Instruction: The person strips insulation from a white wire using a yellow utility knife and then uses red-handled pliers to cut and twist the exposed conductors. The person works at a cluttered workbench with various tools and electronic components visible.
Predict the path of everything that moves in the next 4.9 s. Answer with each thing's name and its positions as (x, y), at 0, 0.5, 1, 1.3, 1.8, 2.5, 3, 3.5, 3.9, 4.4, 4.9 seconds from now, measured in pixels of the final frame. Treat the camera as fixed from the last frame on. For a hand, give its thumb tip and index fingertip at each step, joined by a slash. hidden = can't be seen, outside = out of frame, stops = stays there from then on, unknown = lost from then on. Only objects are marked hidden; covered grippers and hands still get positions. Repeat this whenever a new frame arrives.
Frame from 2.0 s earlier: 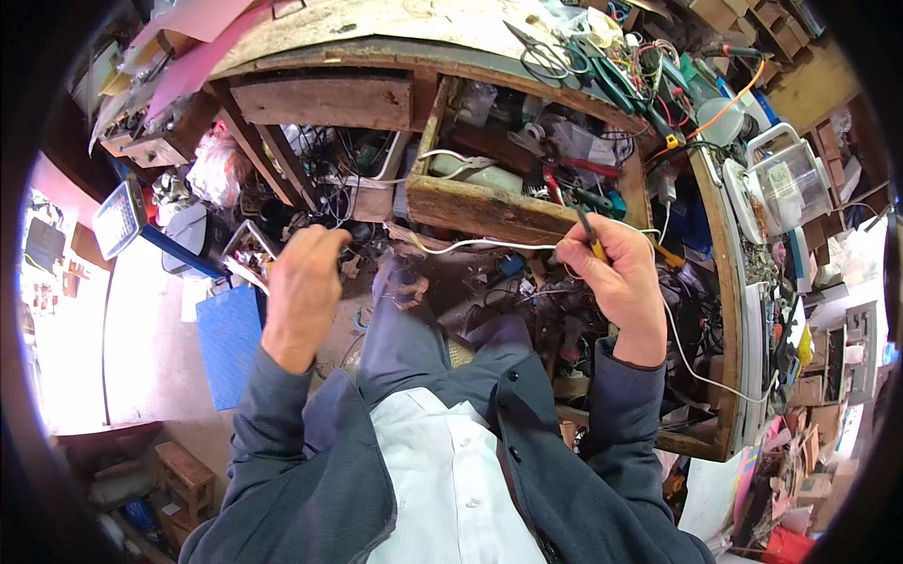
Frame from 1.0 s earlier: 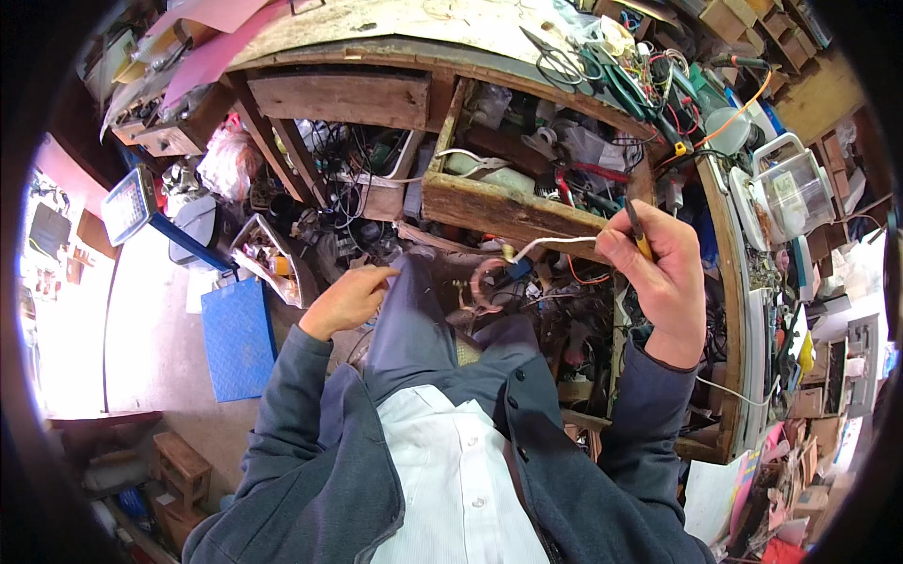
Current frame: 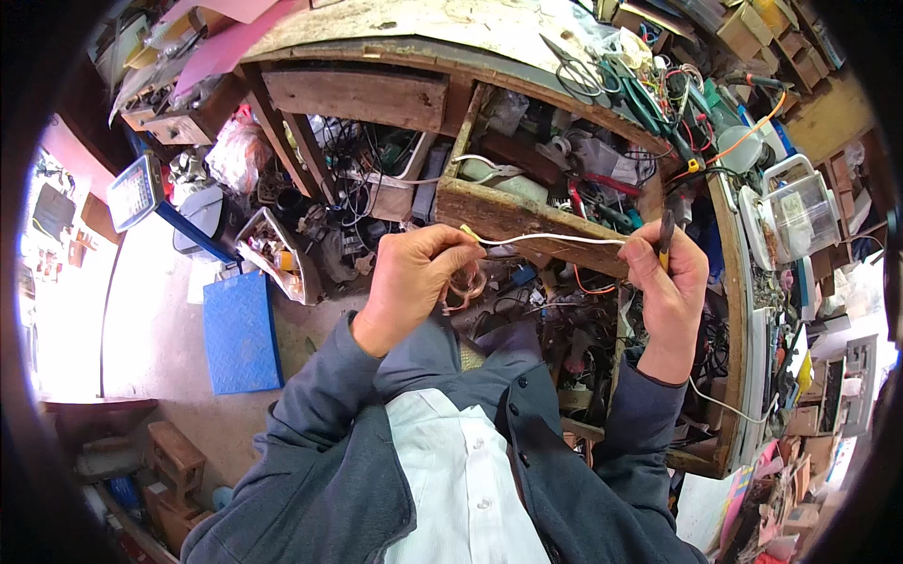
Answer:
white insulated wire: (547, 237) (549, 246) (529, 254) (516, 238) (565, 221) (503, 206) (549, 244) (492, 327) (433, 307) (508, 326) (476, 308)
coil of bare copper wire: (463, 286) (458, 302) (418, 275) (393, 258) (376, 246) (353, 230) (355, 258) (344, 271) hidden hidden hidden
yellow-handled wire cutters: (665, 247) (651, 245) (552, 265) (539, 270) (550, 285) (501, 273) (495, 262) (516, 261) (526, 271) (520, 259) (555, 177)
left hand: (471, 252)/(475, 240) (465, 245)/(480, 250) (482, 284)/(494, 270) (482, 296)/(485, 285) (477, 284)/(480, 292) (429, 273)/(454, 253) (440, 301)/(465, 277) (446, 288)/(459, 274) (452, 275)/(458, 291) (454, 276)/(456, 283) (410, 263)/(417, 271)
right hand: (630, 239)/(630, 248) (620, 244)/(619, 256) (524, 274)/(518, 295) (501, 290)/(499, 282) (509, 272)/(513, 258) (485, 277)/(474, 316) (484, 260)/(469, 296) (476, 291)/(475, 280) (476, 288)/(475, 275) (476, 288)/(479, 265) (550, 195)/(558, 171)

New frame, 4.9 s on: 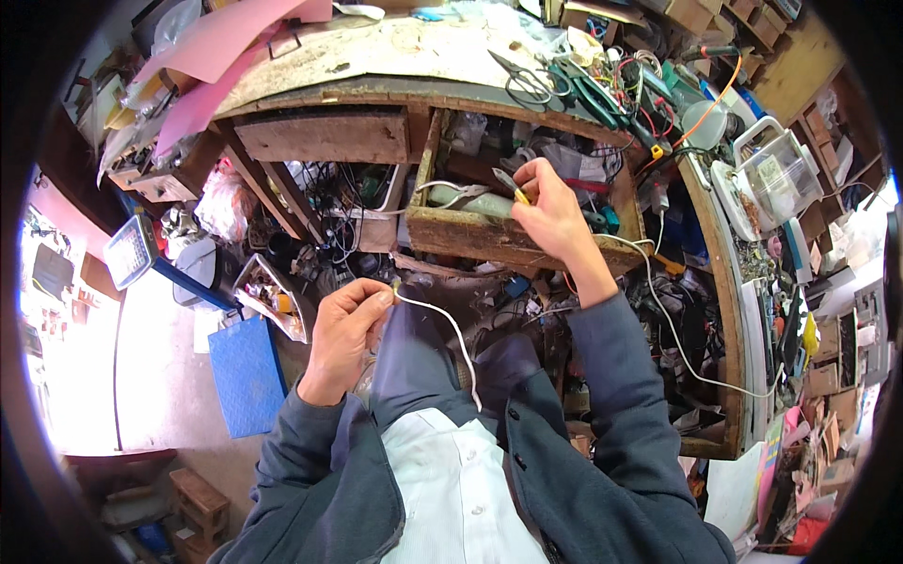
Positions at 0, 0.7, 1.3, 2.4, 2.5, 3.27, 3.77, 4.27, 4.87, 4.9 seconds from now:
white insulated wire: (454, 327) (375, 290) (346, 280) (391, 210) (399, 213) (354, 262) hidden hidden hidden hidden
coil of bare copper wire: hidden hidden hidden hidden (343, 307) (327, 318) (325, 308) (335, 303) (344, 305) (347, 305)
yellow-handled wire cutters: (515, 190) (503, 197) (493, 202) stops
large black metal scissors: (522, 79) (520, 78) (393, 289) (369, 293) (369, 298) (352, 323) (365, 339) (375, 334) (391, 332) (393, 331)
left hand: (387, 293)/(395, 299) (293, 286)/(295, 281) (294, 282)/(287, 279) (330, 278)/(325, 270) (329, 280)/(328, 271) (308, 297)/(313, 294) (304, 282)/(308, 280) (322, 284)/(325, 285) (333, 289)/(332, 294) (334, 289)/(334, 294)
right hand: (516, 207)/(521, 182) (543, 84)/(541, 77) (412, 321)/(427, 323) (370, 319)/(398, 318) (367, 323)/(400, 312) (365, 337)/(383, 329) (368, 361)/(397, 380) (375, 354)/(403, 370) (389, 354)/(406, 359) (391, 352)/(411, 358)

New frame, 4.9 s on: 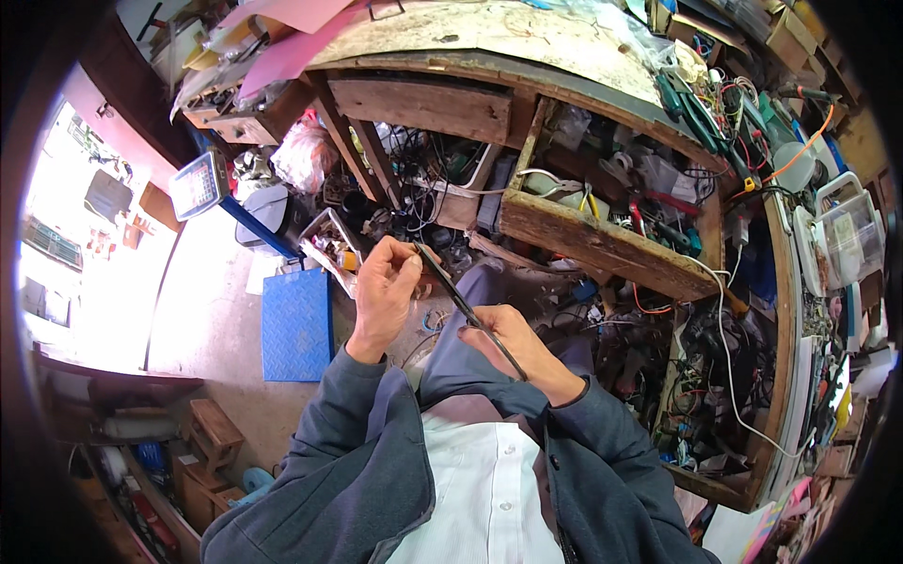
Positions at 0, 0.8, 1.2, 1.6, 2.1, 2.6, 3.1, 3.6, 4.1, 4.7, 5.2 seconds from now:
coil of bare copper wire: (425, 275) (423, 248) hidden hidden hidden hidden hidden hidden hidden hidden hidden
large black metal scissors: (470, 310) (463, 319) (550, 353) (574, 367) (579, 370) (577, 369) (567, 370) (561, 369) (611, 336) (664, 260) (678, 173)
pale-handled long-nose pliers: (556, 183) (556, 183) (556, 183) (556, 183) (556, 183) (556, 183) (556, 183) (556, 183) (556, 183) (565, 188) (573, 198)
left hand: (415, 257)/(414, 262) (407, 218)/(408, 223) (598, 25)/(591, 33) (617, 21)/(611, 23) outside (521, 48)/(523, 34) (509, 7)/(522, 0) (474, 23)/(476, 7) (554, 170)/(557, 161) (569, 186)/(554, 188) (562, 198)/(551, 196)
right hand: (460, 331)/(477, 341) (461, 345)/(469, 350) (530, 372)/(541, 383) (551, 384)/(562, 401) (557, 384)/(567, 402) (557, 385)/(566, 403) (546, 385)/(557, 401) (542, 387)/(547, 395) (591, 347)/(606, 355) (646, 287)/(660, 296) (679, 188)/(694, 191)

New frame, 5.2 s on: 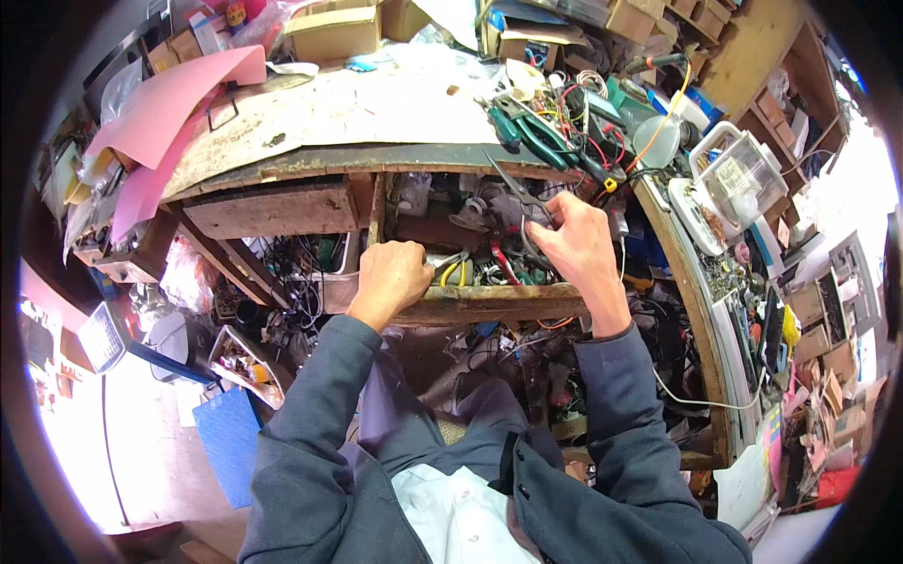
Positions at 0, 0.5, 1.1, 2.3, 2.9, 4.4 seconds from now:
large black metal scissors: (529, 206) (486, 135) (475, 132) stops
pale-handled long-nose pliers: (435, 262) (436, 268) (420, 228) (428, 238) (433, 253) hidden
small white connector with copper prongs: hidden hidden hidden (543, 243) (595, 208) (461, 272)
left hand: (423, 267)/(413, 267) (423, 276)/(420, 270) (418, 242)/(410, 233) (419, 246)/(412, 241) (421, 259)/(419, 254) (446, 284)/(454, 282)
right hand: (534, 221)/(552, 216) (508, 137)/(510, 130) (527, 249)/(524, 246) (565, 231)/(571, 232) (619, 186)/(616, 191) (480, 244)/(462, 242)

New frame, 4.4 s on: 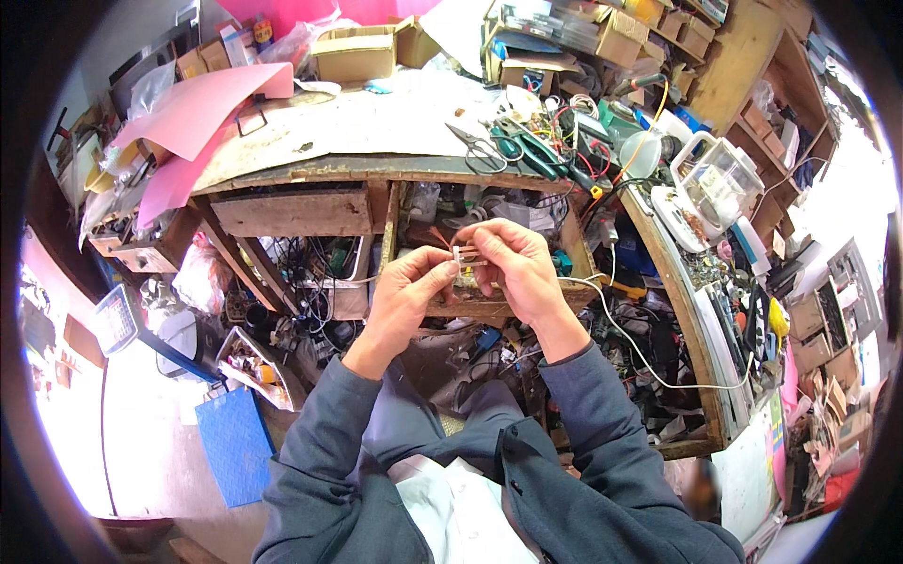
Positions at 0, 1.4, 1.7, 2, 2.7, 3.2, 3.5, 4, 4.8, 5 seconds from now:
large black metal scissors: (481, 148) (481, 148) (481, 148) (474, 145) (511, 208) (491, 162) stops
small white connector with copper prongs: (466, 257) (433, 228) (439, 231) (442, 232) (432, 221) stops
red-handled snips: (492, 254) (492, 254) (492, 254) (492, 254) (492, 254) (492, 254) (492, 254) (490, 249) (532, 230) (505, 256)
left hand: (453, 266)/(460, 267) (425, 230)/(425, 225) (435, 236)/(431, 231) (436, 239)/(433, 233) (430, 230)/(429, 225) (427, 232)/(427, 226) (423, 234)/(423, 229) (426, 232)/(428, 227) (425, 229)/(429, 224) (423, 231)/(425, 220)
right hand: (482, 233)/(467, 232) (483, 215)/(478, 216) (496, 160)/(495, 151) (495, 154)/(492, 146) (498, 226)/(511, 234) (504, 169)/(515, 158) (474, 222)/(492, 215) (493, 267)/(504, 223) (542, 255)/(545, 234) (514, 299)/(506, 264)

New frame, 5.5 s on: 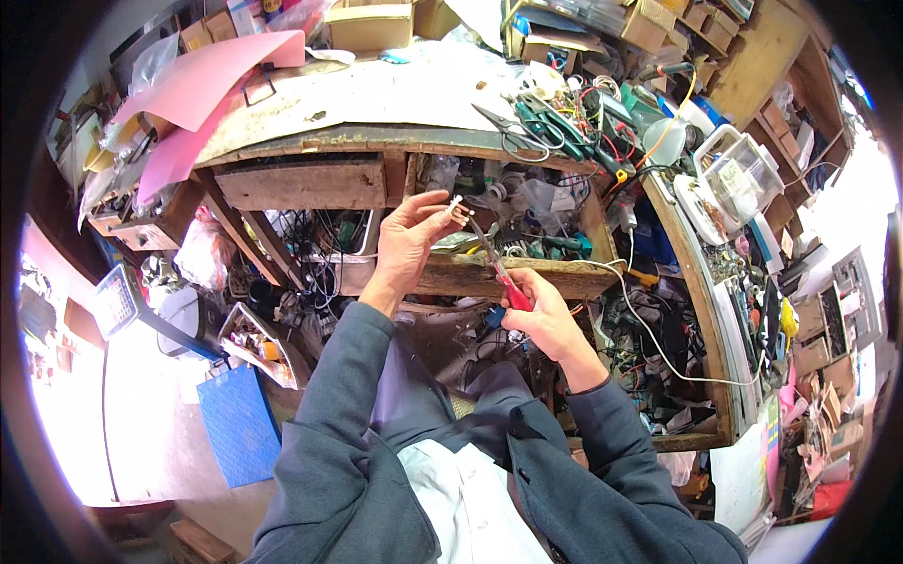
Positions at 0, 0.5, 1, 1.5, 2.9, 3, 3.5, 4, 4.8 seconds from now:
small white connector with copper prongs: (460, 211) (467, 226) (460, 254) (457, 268) (461, 283) (461, 285) (466, 291) (467, 266) (415, 176)
red-handled snips: (504, 274) (508, 290) (511, 302) (504, 309) (491, 305) (491, 307) (493, 308) (499, 289) (462, 189)
left hand: (445, 212)/(448, 196) (449, 229)/(452, 222) (451, 246)/(450, 223) (451, 262)/(449, 221) (450, 279)/(449, 211) (451, 281)/(449, 211) (457, 287)/(451, 215) (462, 263)/(451, 199) (503, 188)/(501, 187)
right hand: (505, 320)/(499, 280) (505, 330)/(500, 290) (516, 345)/(507, 303) (508, 349)/(499, 305) (504, 349)/(510, 295) (502, 349)/(510, 295) (503, 348)/(512, 298) (512, 326)/(517, 288) (481, 210)/(483, 193)

